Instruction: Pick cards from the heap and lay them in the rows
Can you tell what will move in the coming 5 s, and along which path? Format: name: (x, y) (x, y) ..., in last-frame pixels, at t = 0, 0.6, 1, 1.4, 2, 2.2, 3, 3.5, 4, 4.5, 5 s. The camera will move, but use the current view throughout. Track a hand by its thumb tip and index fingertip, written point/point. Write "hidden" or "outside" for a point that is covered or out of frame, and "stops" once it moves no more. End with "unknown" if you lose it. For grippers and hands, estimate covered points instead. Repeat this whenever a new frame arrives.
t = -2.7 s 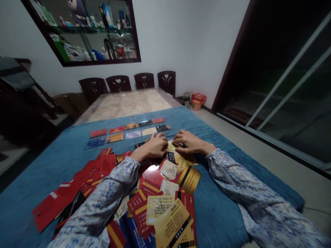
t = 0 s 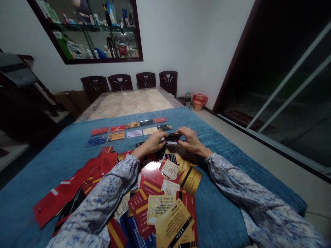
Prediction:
black card with gold lettering: (173, 137) (172, 138) (172, 140) (172, 140) (173, 141) (173, 141) (173, 141) (174, 140) (172, 135) (166, 126) (165, 126)
left hand: (165, 141)/(167, 142) (164, 138)/(168, 138) (160, 140)/(170, 137) (161, 140)/(170, 136) (162, 141)/(169, 136) (163, 140)/(169, 136) (164, 142)/(169, 137) (167, 146)/(170, 138) (166, 141)/(168, 134) (161, 131)/(163, 127) (160, 132)/(160, 129)
right hand: (177, 140)/(175, 137) (178, 138)/(171, 132) (180, 140)/(174, 136) (180, 142)/(174, 136) (177, 147)/(173, 136) (177, 147)/(173, 135) (179, 147)/(173, 136) (181, 145)/(176, 136) (178, 140)/(173, 132) (173, 130)/(170, 126) (172, 130)/(168, 127)

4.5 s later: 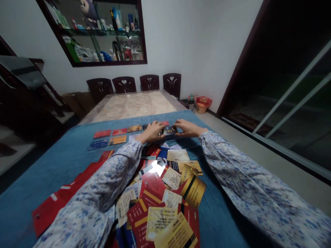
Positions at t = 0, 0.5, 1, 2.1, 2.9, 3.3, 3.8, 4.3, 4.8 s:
left hand: (163, 136)/(165, 131) (163, 136)/(163, 133) (163, 136)/(162, 134) (163, 136)/(165, 133) (168, 146)/(172, 143) (172, 159)/(173, 155) (173, 160)/(172, 159) (173, 157)/(173, 159) (171, 149)/(172, 152)
right hand: (176, 134)/(173, 130) (175, 134)/(171, 131) (175, 135)/(171, 131) (175, 134)/(170, 129) (181, 141)/(177, 139) (182, 152)/(179, 151) (183, 159)/(181, 155) (183, 158)/(181, 155) (186, 150)/(181, 150)

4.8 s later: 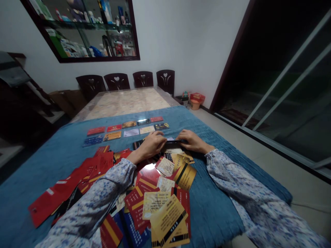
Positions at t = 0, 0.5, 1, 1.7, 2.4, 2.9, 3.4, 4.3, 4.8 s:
black card with pale back: (173, 143) (172, 136) (173, 135) (171, 138) (169, 140) (170, 141) (169, 140) (163, 125) (162, 125)
left hand: (164, 142)/(166, 145) (162, 139)/(165, 141) (163, 141)/(167, 140) (166, 140)/(169, 139) (162, 142)/(168, 139) (161, 146)/(167, 137) (161, 146)/(166, 135) (157, 131)/(160, 123) (157, 131)/(158, 126)
right hand: (179, 142)/(174, 143) (179, 136)/(177, 137) (177, 134)/(176, 133) (170, 138)/(165, 135) (176, 139)/(171, 136) (177, 145)/(170, 136) (176, 145)/(169, 134) (170, 129)/(166, 121) (168, 130)/(165, 124)

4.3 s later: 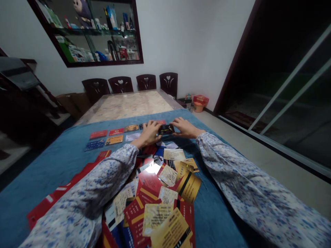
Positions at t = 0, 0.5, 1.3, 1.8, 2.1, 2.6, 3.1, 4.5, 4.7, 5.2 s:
left hand: (160, 136)/(162, 128) (160, 135)/(161, 130) (160, 136)/(160, 132) (160, 136)/(160, 133) (159, 136)/(160, 132) (157, 138)/(159, 134) (158, 144)/(160, 140) (163, 157)/(163, 158) (164, 158)/(162, 159) (162, 156)/(161, 161)
right hand: (173, 134)/(169, 126) (171, 134)/(168, 128) (171, 134)/(168, 130) (171, 134)/(167, 129) (171, 134)/(167, 129) (171, 133)/(168, 128) (171, 139)/(170, 138) (175, 157)/(171, 152) (175, 158)/(171, 152) (175, 156)/(173, 155)

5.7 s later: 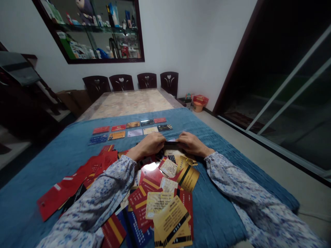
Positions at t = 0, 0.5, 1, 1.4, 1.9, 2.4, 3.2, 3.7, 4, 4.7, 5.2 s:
black card with pale back: (172, 144) (172, 139) (173, 137) (170, 141) (171, 140) (171, 139) (168, 137) (168, 134) (167, 132) (165, 125) (164, 127)
left hand: (162, 142)/(164, 145) (161, 140)/(165, 140) (165, 140)/(167, 141) (170, 141)/(170, 141) (162, 141)/(164, 142) (160, 141)/(165, 140) (158, 141)/(164, 133) (159, 142)/(164, 131) (159, 140)/(163, 130) (159, 131)/(162, 126) (159, 132)/(161, 127)
right hand: (177, 144)/(174, 144) (179, 139)/(176, 140) (176, 136)/(171, 134) (174, 138)/(169, 139) (177, 139)/(174, 139) (176, 138)/(173, 138) (175, 138)/(171, 133) (174, 140)/(170, 129) (175, 138)/(170, 128) (172, 130)/(168, 124) (171, 130)/(168, 127)

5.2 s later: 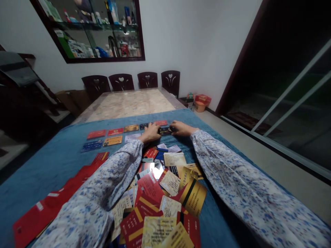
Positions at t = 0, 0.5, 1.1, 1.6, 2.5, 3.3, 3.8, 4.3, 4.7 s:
left hand: (159, 136)/(162, 131) (159, 137)/(161, 133) (159, 137)/(161, 132) (161, 137)/(162, 134) (168, 162)/(168, 163) (168, 162)/(166, 161) (166, 160)/(167, 158) (166, 158)/(167, 157) (164, 153)/(167, 154)
right hand: (173, 134)/(169, 130) (173, 134)/(169, 132) (173, 134)/(169, 133) (174, 133)/(170, 130) (177, 154)/(173, 152) (175, 156)/(170, 152) (175, 162)/(170, 152) (178, 158)/(171, 152) (178, 155)/(172, 151)

